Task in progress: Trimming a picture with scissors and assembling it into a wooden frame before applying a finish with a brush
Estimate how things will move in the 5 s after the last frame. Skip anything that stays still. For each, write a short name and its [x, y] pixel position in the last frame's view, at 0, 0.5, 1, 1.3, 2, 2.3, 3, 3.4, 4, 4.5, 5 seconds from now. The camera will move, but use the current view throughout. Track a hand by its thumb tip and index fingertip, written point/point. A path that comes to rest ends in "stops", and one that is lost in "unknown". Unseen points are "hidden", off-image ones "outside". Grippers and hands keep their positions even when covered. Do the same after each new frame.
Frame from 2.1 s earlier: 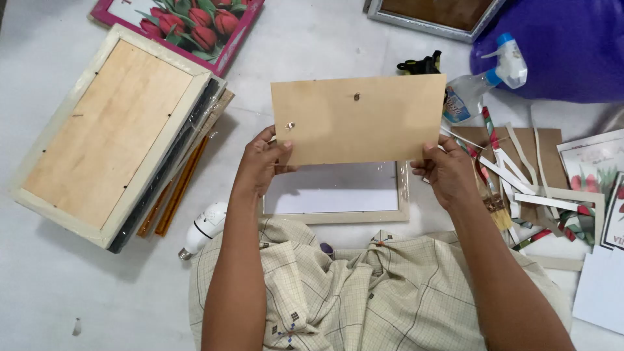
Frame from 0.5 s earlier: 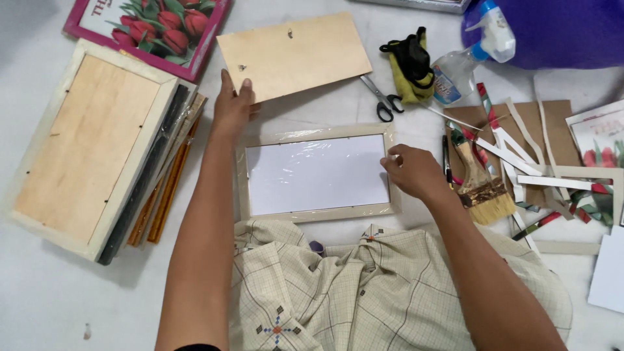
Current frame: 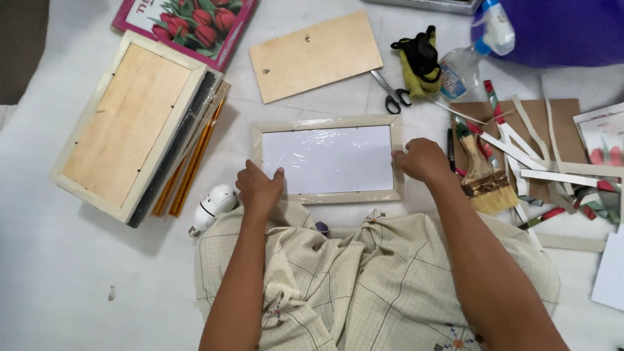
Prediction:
cream wooden picture frame: [328, 160] [360, 168] [352, 165] [352, 160] stops
clear plastic film: [317, 158] [317, 158] [317, 158] [340, 157] [268, 146] [239, 144] stops
left hand: [281, 170]/[248, 164] [300, 173]/[283, 157] [291, 162]/[281, 147] [326, 171]/[314, 150] [242, 143]/[229, 135] [296, 148]/[274, 122] [312, 180]/[295, 152] [317, 191]/[306, 164] [341, 179]/[319, 153] [353, 183]/[304, 162] [356, 192]/[304, 165]
right hand: [397, 153]/[408, 150] [415, 165]/[439, 162] [392, 172]/[408, 159] [383, 155]/[386, 154] [351, 138]/[353, 143] [358, 153]/[366, 147] [378, 161]/[385, 152] [376, 177]/[381, 164] [390, 183]/[394, 171] [371, 167]/[381, 154] [368, 171]/[378, 162]

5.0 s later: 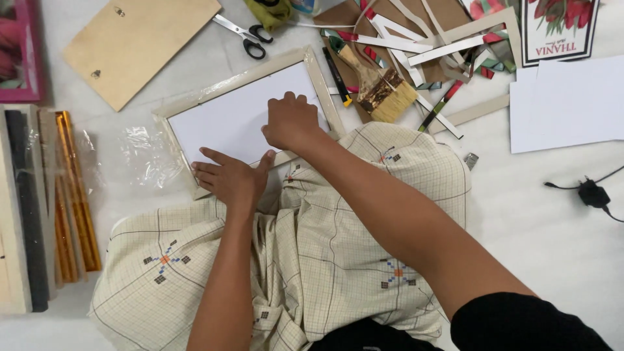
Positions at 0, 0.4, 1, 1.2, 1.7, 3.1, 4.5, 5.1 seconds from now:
white paper sheet: [246, 120] [246, 120] [241, 126] [240, 127] [241, 130] [195, 112] [188, 116] [188, 111]
left hand: [272, 155]/[202, 151] [271, 157]/[200, 151] [271, 166]/[206, 154] [281, 173]/[208, 152] [242, 165]/[225, 139] [125, 170]/[134, 160] [167, 153]/[168, 148] [214, 153]/[209, 144]
right hand: [269, 128]/[278, 112] [269, 128]/[277, 114] [278, 112]/[297, 78] [272, 107]/[293, 76] [256, 108]/[286, 86] [273, 105]/[274, 90] [285, 104]/[285, 93] [279, 95]/[279, 80]

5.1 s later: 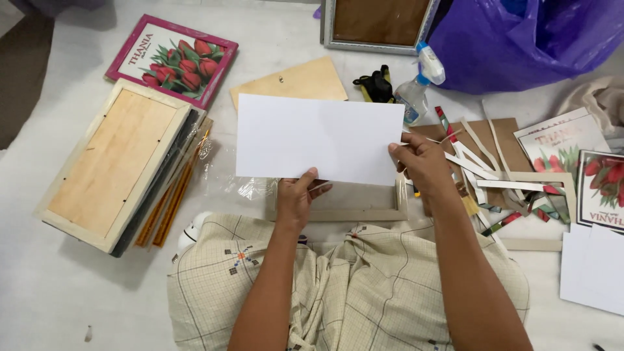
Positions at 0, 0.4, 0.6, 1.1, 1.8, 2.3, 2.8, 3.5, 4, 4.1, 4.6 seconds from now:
white paper sheet: [319, 138] [312, 138] [308, 131] [322, 123] [318, 121] [318, 128] [404, 120] outside [618, 275] stops
left hand: [313, 175]/[310, 169] [311, 170]/[311, 170] [310, 168]/[314, 170] [270, 159]/[273, 166] [285, 156]/[288, 161] [293, 166]/[289, 164] [338, 169]/[337, 154] [340, 182]/[337, 175] [361, 214]/[357, 197] [360, 212]/[355, 194] [352, 202]/[334, 176]
right hand: [394, 149]/[394, 140] [386, 159]/[385, 149] [393, 149]/[389, 142] [400, 150]/[398, 144] [385, 152]/[384, 148] [388, 147]/[389, 148] [496, 186]/[493, 190] [612, 308]/[602, 304] [537, 157]/[538, 152] [488, 123]/[480, 122] [372, 174]/[375, 168]

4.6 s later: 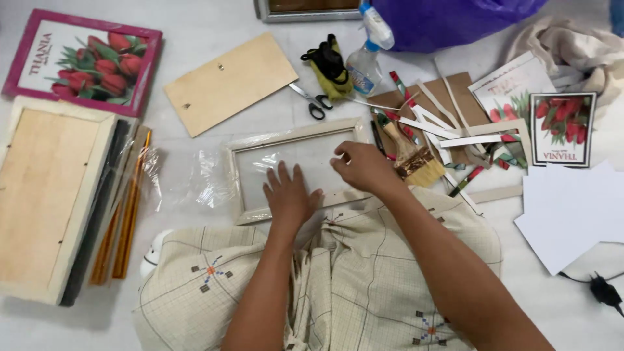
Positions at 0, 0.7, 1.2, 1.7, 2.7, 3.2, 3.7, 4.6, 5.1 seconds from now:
red tulip picture: [509, 95] [509, 95] [513, 94] [553, 89] [324, 159] [257, 125] [243, 129] [214, 114] [198, 112]
left hand: [320, 195]/[296, 169] [327, 179]/[308, 164] [325, 174]/[307, 160] [322, 171]/[307, 152] [288, 177]/[284, 161] [247, 154]/[241, 145] [255, 160]/[242, 151] [241, 165]/[222, 152] [212, 155]/[190, 143]
right hand: [335, 163]/[337, 155] [477, 112]/[489, 106] [489, 124]/[488, 123] [551, 103]/[553, 98] [387, 182]/[385, 158] [365, 135]/[366, 130] [302, 145]/[302, 138] [373, 130]/[376, 136] [322, 109]/[318, 98]

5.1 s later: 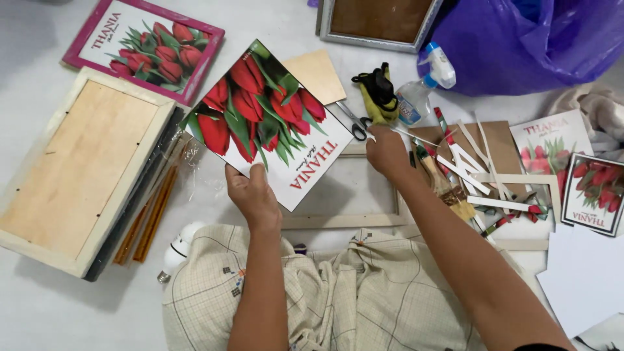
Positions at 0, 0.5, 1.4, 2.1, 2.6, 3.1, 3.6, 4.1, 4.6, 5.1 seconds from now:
red tulip picture: [267, 124] [268, 124] [294, 154] [325, 169] [326, 164] [339, 135] [330, 111] [281, 101] [255, 94] [270, 95]
black-handled scissors: [357, 123] [349, 117] [418, 224] [486, 298] [487, 270] [434, 158] [413, 142] [377, 151] [370, 167] [341, 194]
left hand: [265, 168]/[245, 152] [260, 161]/[227, 139] [260, 186]/[241, 148] [285, 195]/[276, 158] [293, 189]/[274, 151] [293, 147]/[285, 119] [341, 165]/[335, 157] [313, 152]/[305, 142] [299, 151]/[284, 136] [308, 159]/[290, 139]
right hand: [371, 140]/[368, 129] [362, 125]/[358, 116] [420, 255]/[406, 221] [482, 312]/[472, 279] [472, 257]/[468, 246] [385, 158]/[384, 155] [388, 147]/[387, 151] [380, 176]/[365, 152] [357, 197]/[356, 174] [334, 217]/[333, 194]

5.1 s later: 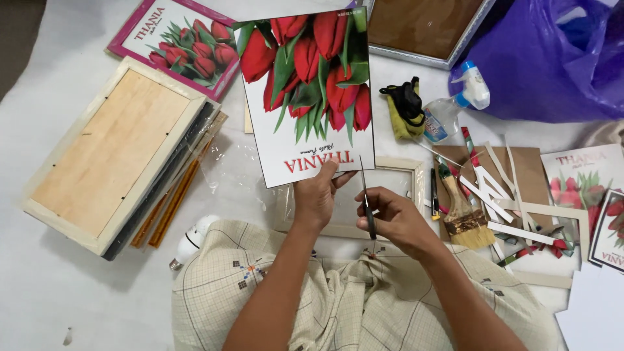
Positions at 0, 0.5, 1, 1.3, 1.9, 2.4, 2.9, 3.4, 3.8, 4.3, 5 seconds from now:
red tulip picture: [306, 98] [308, 99] [309, 100] [310, 100] [309, 100] [308, 100] [307, 101] [326, 107] [326, 108] [340, 111] [340, 113]
black-handled scissors: [367, 203] [368, 193] [369, 191] [369, 190] [368, 190] [367, 188] [369, 189] [377, 189] [379, 188] [387, 189] [387, 190]
left hand: [335, 164]/[320, 143] [339, 164]/[327, 146] [340, 163]/[330, 144] [340, 166]/[332, 148] [340, 165]/[331, 146] [339, 165]/[329, 147] [340, 165]/[330, 147] [350, 173]/[333, 152] [351, 174]/[339, 154] [356, 180]/[349, 161] [360, 182]/[347, 156]
right hand: [357, 225]/[357, 202] [357, 216]/[357, 194] [358, 213]/[359, 192] [358, 212]/[359, 192] [358, 213]/[359, 193] [358, 213]/[358, 193] [360, 211]/[361, 194] [366, 207]/[367, 186] [370, 207]/[370, 186] [374, 202]/[375, 180] [377, 202]/[378, 177]

